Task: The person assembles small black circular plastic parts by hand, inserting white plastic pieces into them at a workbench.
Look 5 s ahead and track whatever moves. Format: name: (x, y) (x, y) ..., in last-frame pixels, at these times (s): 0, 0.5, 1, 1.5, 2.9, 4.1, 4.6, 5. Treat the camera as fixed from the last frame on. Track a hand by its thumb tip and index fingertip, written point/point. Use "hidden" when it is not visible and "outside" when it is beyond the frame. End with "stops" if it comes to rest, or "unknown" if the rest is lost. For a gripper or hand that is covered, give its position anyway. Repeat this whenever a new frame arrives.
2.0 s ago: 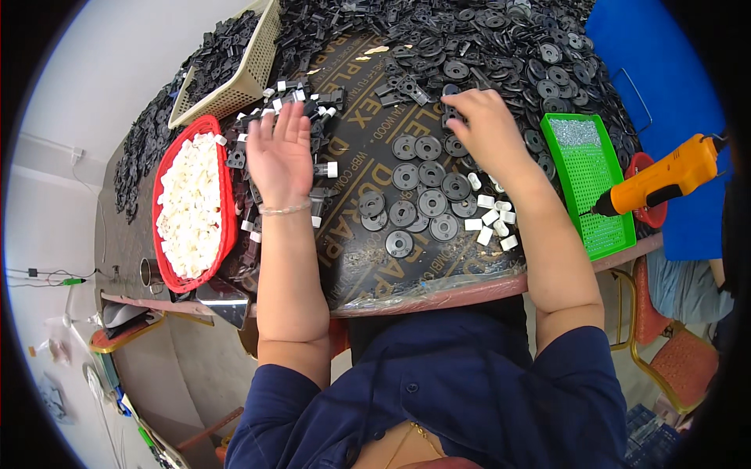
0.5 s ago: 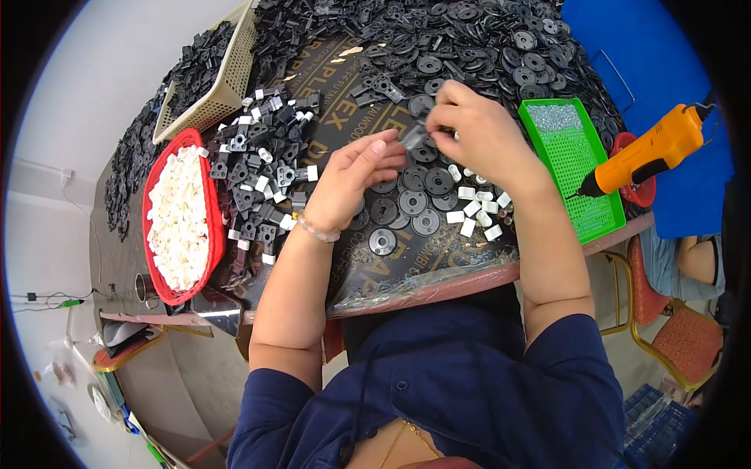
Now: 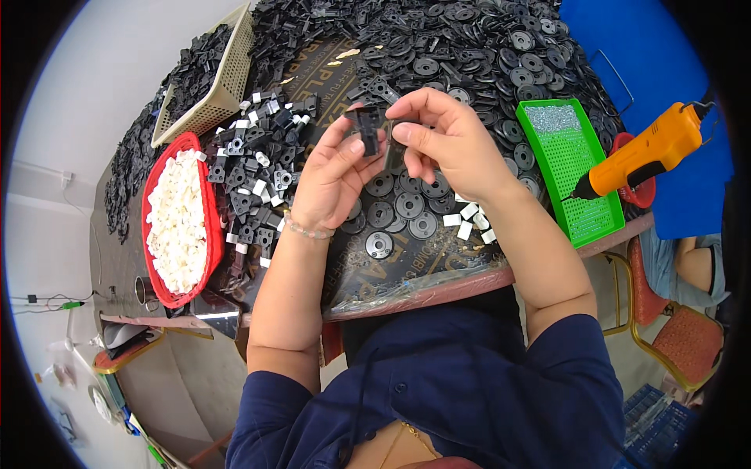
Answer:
black plastic bracket half: (367, 129) (374, 134) (377, 134) (384, 139) (350, 130) (319, 126) hidden hidden
black plastic bracket half: (397, 148) (395, 133) (387, 137) (389, 139) (346, 134) (321, 129) hidden hidden
white plastic cap: hidden hidden hidden hidden (387, 140) (330, 133) hidden hidden
left hand: (358, 140)/(362, 114) (362, 151)/(365, 124) (370, 149)/(382, 127) (386, 159)/(387, 133) (365, 140)/(342, 121) (310, 123)/(337, 128) (353, 139)/(321, 96) (350, 138)/(333, 113)
right hand: (399, 134)/(388, 121) (399, 142)/(389, 110) (398, 141)/(393, 112) (404, 131)/(398, 116) (388, 141)/(386, 132) (394, 138)/(400, 78) (428, 95)/(429, 82) (437, 106)/(435, 89)

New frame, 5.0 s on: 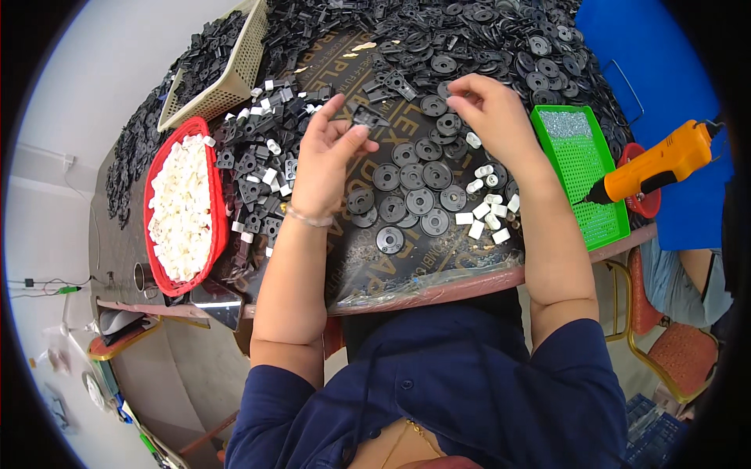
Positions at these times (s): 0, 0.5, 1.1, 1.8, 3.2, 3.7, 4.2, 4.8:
black plastic bracket half: (370, 118) (340, 119) (389, 131) (404, 138) (372, 123) (387, 122) (397, 126) hidden
black plastic bracket half: hidden (388, 85) (408, 119) (411, 140) (368, 127) (381, 128) (393, 129) hidden
white plastic cap: hidden hidden hidden hidden (408, 137) (407, 146) (403, 153) hidden
left hand: (366, 131)/(349, 105) (333, 122)/(328, 106) (378, 135)/(382, 114) (402, 157)/(398, 142) (383, 139)/(358, 105) (387, 140)/(382, 112) (381, 135)/(410, 146) (269, 111)/(288, 96)
right hand: (454, 105)/(452, 87) (401, 90)/(388, 75) (418, 130)/(419, 97) (420, 145)/(419, 129) (406, 141)/(403, 126) (400, 147)/(398, 111) (396, 170)/(400, 94) (446, 115)/(442, 103)

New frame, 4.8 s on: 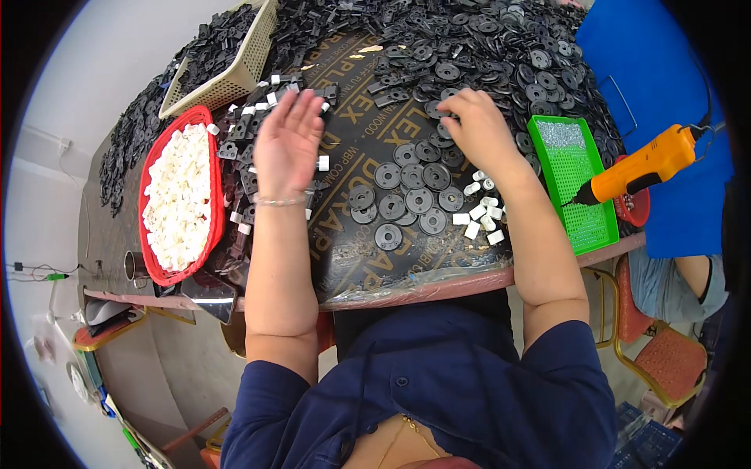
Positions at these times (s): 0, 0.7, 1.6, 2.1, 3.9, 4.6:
black plastic bracket half: hidden (405, 62) (379, 133) (387, 133) (369, 115) (370, 118)
black plastic bracket half: hidden hidden (424, 139) (411, 133) (363, 113) (364, 122)
white plastic cap: hidden hidden hidden hidden (435, 137) (402, 138)
left hand: (277, 104)/(296, 92) (345, 114)/(354, 105) (370, 125)/(385, 112) (382, 130)/(394, 114) (370, 134)/(364, 102) (382, 135)/(359, 100)
right hand: (447, 120)/(444, 108) (416, 62)/(403, 49) (425, 153)/(406, 125) (422, 136)/(421, 110) (439, 140)/(435, 130) (402, 140)/(400, 131)

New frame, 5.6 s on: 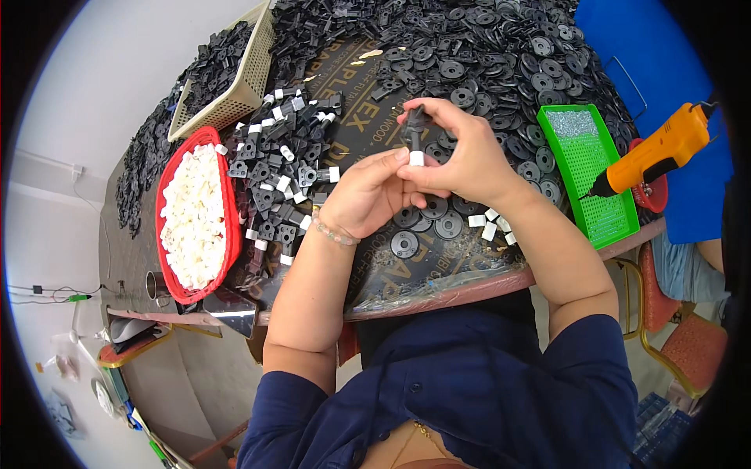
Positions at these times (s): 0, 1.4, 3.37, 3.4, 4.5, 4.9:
black plastic bracket half: hidden hidden (389, 133) (388, 133) (407, 135) (364, 113)
black plastic bracket half: hidden hidden (402, 134) (401, 134) (412, 138) (367, 119)
white plastic cap: hidden hidden hidden hidden (488, 191) (457, 161)
left hand: (400, 146)/(433, 158) (349, 130)/(359, 119) (381, 139)/(387, 124) (380, 138)/(388, 125) (404, 156)/(399, 136) (371, 136)/(366, 127)
right hand: (410, 173)/(410, 107) (367, 38)/(359, 6) (406, 143)/(398, 107) (405, 143)/(397, 107) (426, 144)/(423, 130) (488, 197)/(478, 177)

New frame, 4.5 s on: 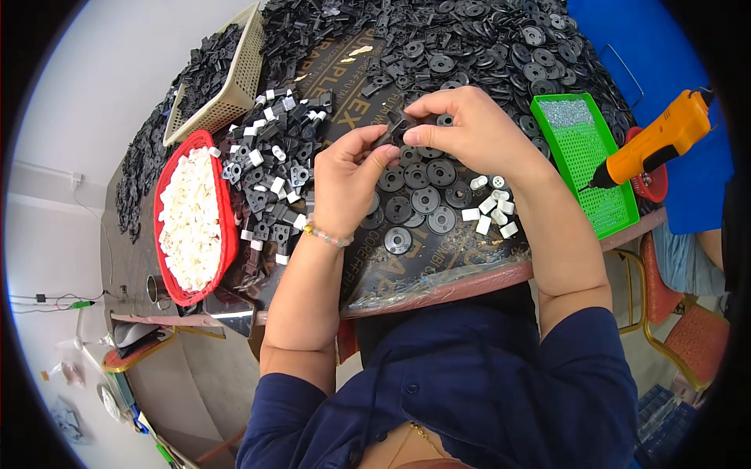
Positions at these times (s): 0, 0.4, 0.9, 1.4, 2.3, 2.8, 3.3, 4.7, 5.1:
black plastic bracket half: (394, 130) (351, 110) (354, 121) (348, 120) hidden hidden hidden hidden hidden
black plastic bracket half: (400, 132) (355, 116) (351, 126) (344, 125) hidden hidden hidden hidden hidden
white plastic cap: (479, 183) (446, 154) (397, 117) (381, 130) hidden hidden hidden hidden hidden
black plastic bracket half: hidden hidden hidden hidden hidden hidden hidden (371, 93) (386, 136)
left hand: (393, 151)/(388, 131) (359, 133)/(353, 123) (363, 130)/(345, 107) (366, 131)/(335, 115) (320, 123)/(344, 117) (344, 131)/(362, 128) (335, 131)/(351, 126) (347, 123)/(344, 102) (365, 130)/(368, 107)
right hand: (413, 138)/(410, 124) (481, 190)/(471, 169) (399, 121)/(383, 107) (388, 134)/(381, 120) (217, 139)/(228, 88) (309, 52)/(301, 34) (332, 75)/(328, 58) (396, 93)/(379, 65) (402, 155)/(372, 110)

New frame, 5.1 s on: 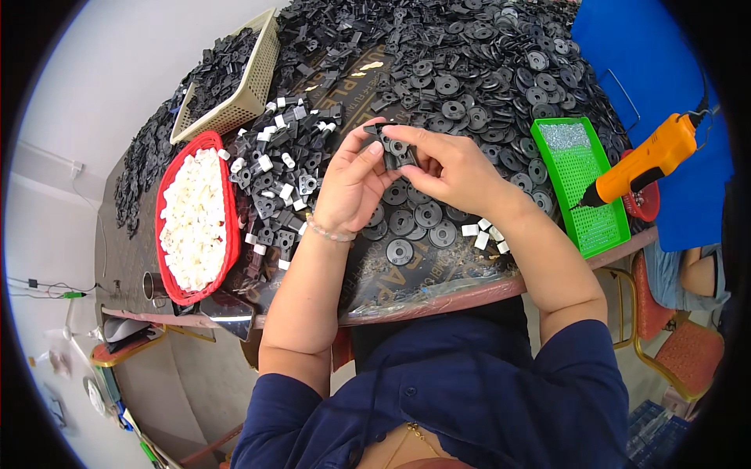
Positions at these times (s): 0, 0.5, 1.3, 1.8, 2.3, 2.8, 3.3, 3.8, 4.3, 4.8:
black plastic bracket half: (381, 142) (390, 145) (412, 154) (370, 127) (377, 135) (379, 136) (281, 126) hidden hidden hidden
black plastic bracket half: (398, 151) (406, 146) (418, 156) (365, 127) (373, 137) (377, 139) (279, 129) hidden hidden hidden
white plastic cap: hidden hidden hidden (458, 200) (413, 152) (411, 153) (283, 149) hidden hidden hidden
handful of black plastic brackets: hidden hidden hidden hidden hidden hidden hidden (319, 66) (364, 79) (377, 84)
left hand: (377, 144)/(381, 122) (383, 148)/(389, 136) (412, 171)/(412, 159) (375, 147)/(358, 114) (383, 149)/(365, 123) (392, 150)/(376, 126) (348, 133)/(380, 126) (338, 139)/(354, 136) (329, 131)/(346, 127) (351, 134)/(358, 131)
right hand: (411, 170)/(387, 126) (411, 155)/(410, 119) (423, 158)/(431, 151) (465, 202)/(459, 193) (413, 154)/(408, 141) (409, 158)/(407, 138) (276, 171)/(276, 112) (324, 69)/(318, 63) (368, 77)/(364, 69) (395, 100)/(378, 90)

